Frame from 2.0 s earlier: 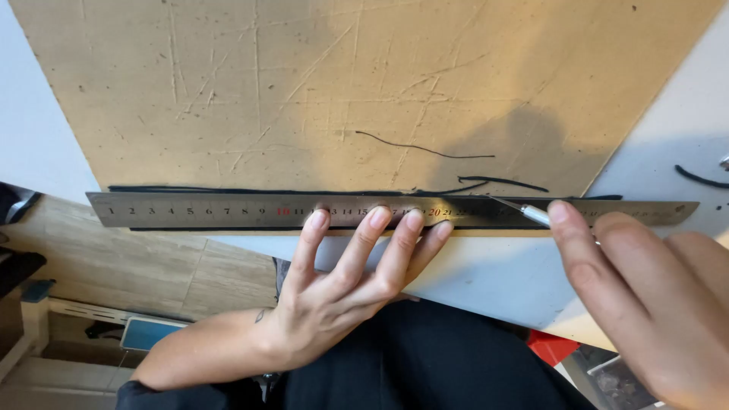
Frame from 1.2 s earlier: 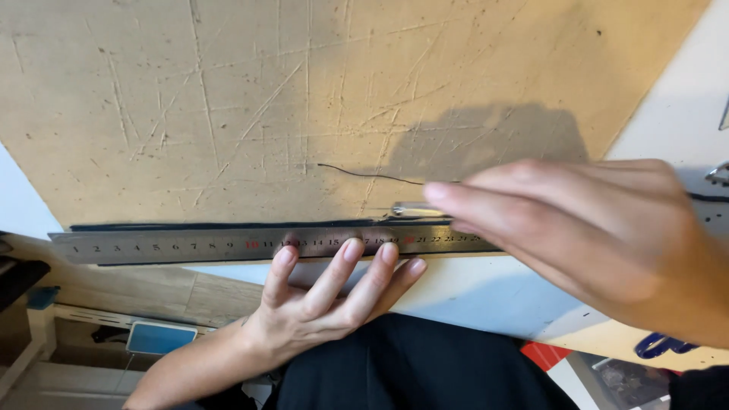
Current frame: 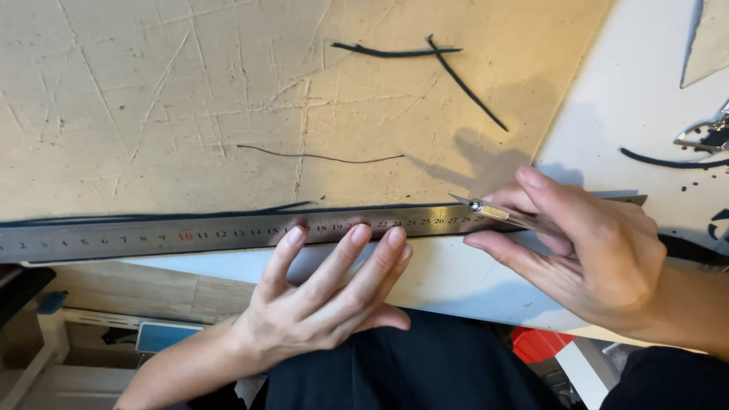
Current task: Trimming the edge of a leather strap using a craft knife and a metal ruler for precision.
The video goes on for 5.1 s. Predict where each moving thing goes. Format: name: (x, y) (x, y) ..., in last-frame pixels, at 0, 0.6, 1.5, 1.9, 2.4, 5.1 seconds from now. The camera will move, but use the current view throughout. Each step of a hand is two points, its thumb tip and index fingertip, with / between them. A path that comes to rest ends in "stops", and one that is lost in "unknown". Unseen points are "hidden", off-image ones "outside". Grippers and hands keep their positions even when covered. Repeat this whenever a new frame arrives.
steel ruler: (319, 227) (319, 230) (308, 229) (319, 227) (317, 226) (299, 221)
left hand: (418, 325)/(408, 249) (355, 294)/(361, 263) (249, 235)/(242, 214) (260, 232)/(253, 216) (403, 303)/(400, 236) (418, 319)/(399, 225)
right hand: (471, 233)/(528, 169) (487, 240)/(528, 154) (490, 238)/(530, 153) (473, 237)/(538, 161) (469, 236)/(505, 186) unknown

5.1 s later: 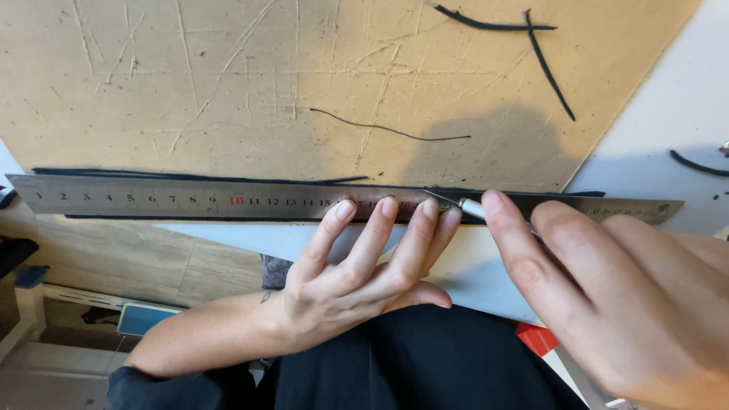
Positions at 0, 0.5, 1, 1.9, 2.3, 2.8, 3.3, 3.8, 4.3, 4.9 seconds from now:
steel ruler: (347, 203) (348, 202) (353, 203) (354, 205) (356, 203) (355, 206) (361, 203) (332, 214) (395, 245) (446, 272)
metal craft knife: hidden hidden (511, 211) (513, 193) (448, 194) (660, 80) (527, 183) (565, 184) (552, 216) (568, 230)
left hand: (463, 308)/(453, 214) (463, 308)/(456, 213) (465, 305)/(459, 213) (457, 314)/(456, 226) (461, 313)/(458, 225) (460, 317)/(460, 225) (379, 296)/(397, 265) (77, 226)/(38, 193) (240, 240)/(204, 238) (271, 257)/(268, 236)

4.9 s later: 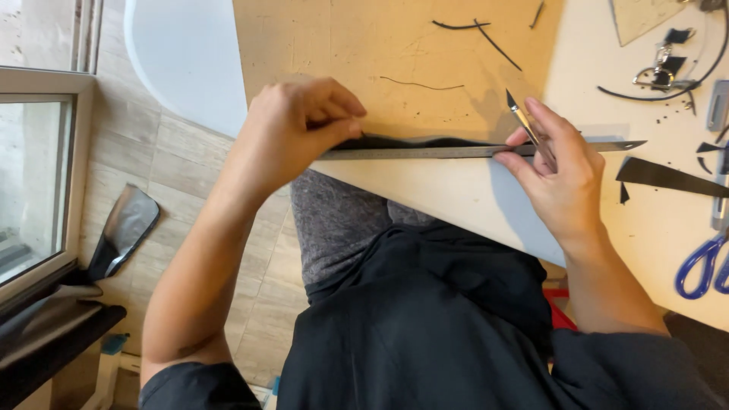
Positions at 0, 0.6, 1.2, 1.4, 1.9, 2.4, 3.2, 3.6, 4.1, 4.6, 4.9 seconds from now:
steel ruler: (456, 151) (442, 159) (441, 172) (429, 150) (441, 140) (464, 165) (427, 149) (437, 144) (440, 146) (441, 144) (435, 129)
metal craft knife: (530, 129) (531, 142) (524, 162) (525, 143) (537, 148) (556, 160) (539, 137) (555, 145) (567, 151) (559, 146) (494, 143)
black leather strap: (421, 143) (421, 143) (421, 143) (421, 143) (421, 143) (443, 149) (412, 135) (425, 151) stops
left hand: (361, 128)/(360, 117) (294, 90)/(303, 106) (320, 177)/(282, 132) (316, 155)/(283, 96) (342, 137)/(313, 88) (370, 163)/(338, 113) (339, 178)/(333, 151) (314, 143)/(319, 141) (321, 127)/(330, 134) (355, 132)/(364, 122) (357, 127)/(373, 123)
right hand: (500, 153)/(531, 103) (491, 183)/(535, 120) (504, 180)/(543, 143) (504, 170)/(542, 121) (519, 158)/(555, 127) (532, 175)/(564, 146) (525, 154)/(538, 120) (535, 155)/(554, 128) (538, 162)/(560, 130) (531, 160)/(553, 122) (478, 153)/(487, 122)

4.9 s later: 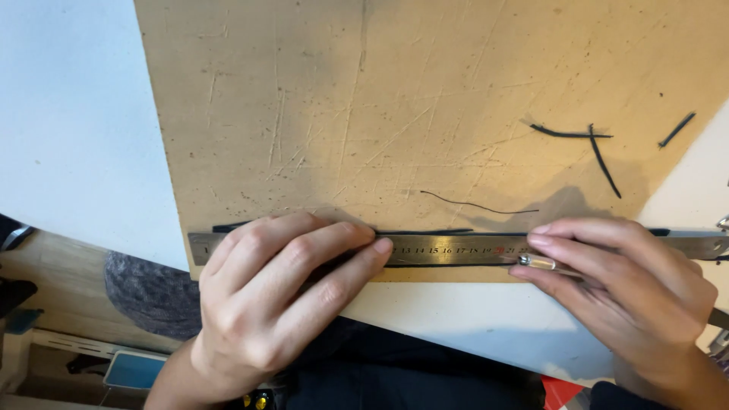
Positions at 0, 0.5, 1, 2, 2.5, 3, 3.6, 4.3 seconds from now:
steel ruler: (473, 249) (468, 256) (462, 256) (458, 252) (451, 255) (454, 258) (456, 256) (466, 256)
metal craft knife: (544, 264) (564, 276) (561, 276) (495, 264) (413, 266) (444, 268) (487, 262) (539, 258)
left hand: (357, 255)/(384, 244) (383, 282)/(393, 270) (421, 318)/(422, 271) (455, 351)/(446, 273) (447, 344)/(442, 279) (455, 343)/(446, 279) (460, 341)/(454, 277) (462, 343)/(456, 279)
right hand: (514, 264)/(540, 233) (549, 286)/(530, 256) (544, 280)/(547, 236) (533, 280)/(505, 240) (462, 320)/(419, 260) (508, 293)/(449, 252) (540, 293)/(507, 256) (514, 297)/(527, 241)

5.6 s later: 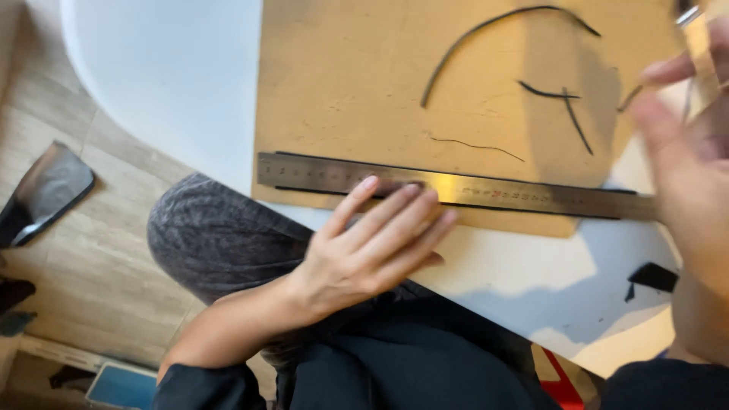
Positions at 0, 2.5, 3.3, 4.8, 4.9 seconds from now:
steel ruler: (461, 189) outside (560, 164) (443, 185) (443, 183)
metal craft knife: (700, 51) hidden outside (627, 211) (623, 209)
black leather strap: (450, 188) (295, 177) (392, 182) (396, 170) (396, 170)
left hand: (446, 257)/(452, 216) (503, 251)/(511, 226) (339, 204)/(342, 195) (329, 165)/(326, 160) (331, 161)/(326, 158)
right hand: (644, 89)/(702, 23) outside outside (573, 217)/(667, 179) (571, 217)/(660, 179)

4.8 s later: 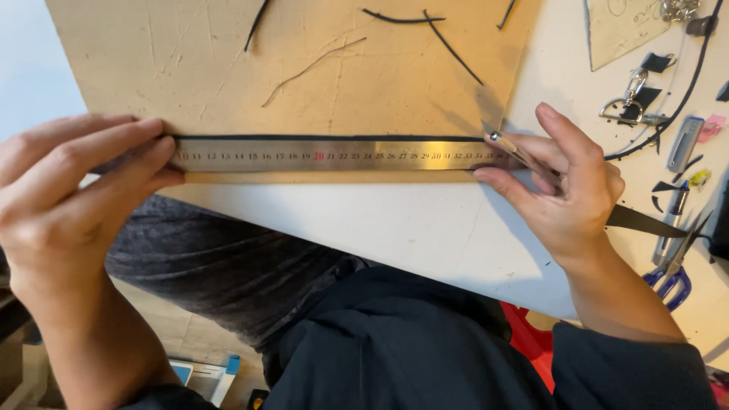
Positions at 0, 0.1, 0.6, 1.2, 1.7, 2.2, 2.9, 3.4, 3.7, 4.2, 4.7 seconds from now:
steel ruler: (310, 155) (309, 153) (317, 154) (322, 140) (327, 146) (315, 146) (311, 163) (307, 156) (302, 154) (300, 148) (313, 147)
metal craft knife: (522, 157) (518, 156) (523, 156) (528, 154) (540, 157) (519, 152) (535, 158) (543, 159) (534, 156) (524, 154) (530, 150)
left hand: (182, 150)/(169, 145) (178, 145)/(167, 142) (234, 181)/(230, 179) (290, 131)/(310, 137) (305, 140)/(314, 145) (286, 136)/(297, 148) (325, 207)/(312, 166) (165, 156)/(182, 142) (142, 144)/(179, 141) (185, 136)/(233, 138) (245, 149)/(255, 151)
right hand: (478, 172)/(548, 117) (477, 172)/(541, 118) (481, 171)/(555, 114) (486, 171)/(554, 108) (487, 184)/(586, 110) (477, 167)/(566, 97) (488, 164)/(568, 101) (500, 165)/(586, 100) (493, 163)/(576, 94) (484, 166)/(564, 93) (483, 168)/(584, 91)

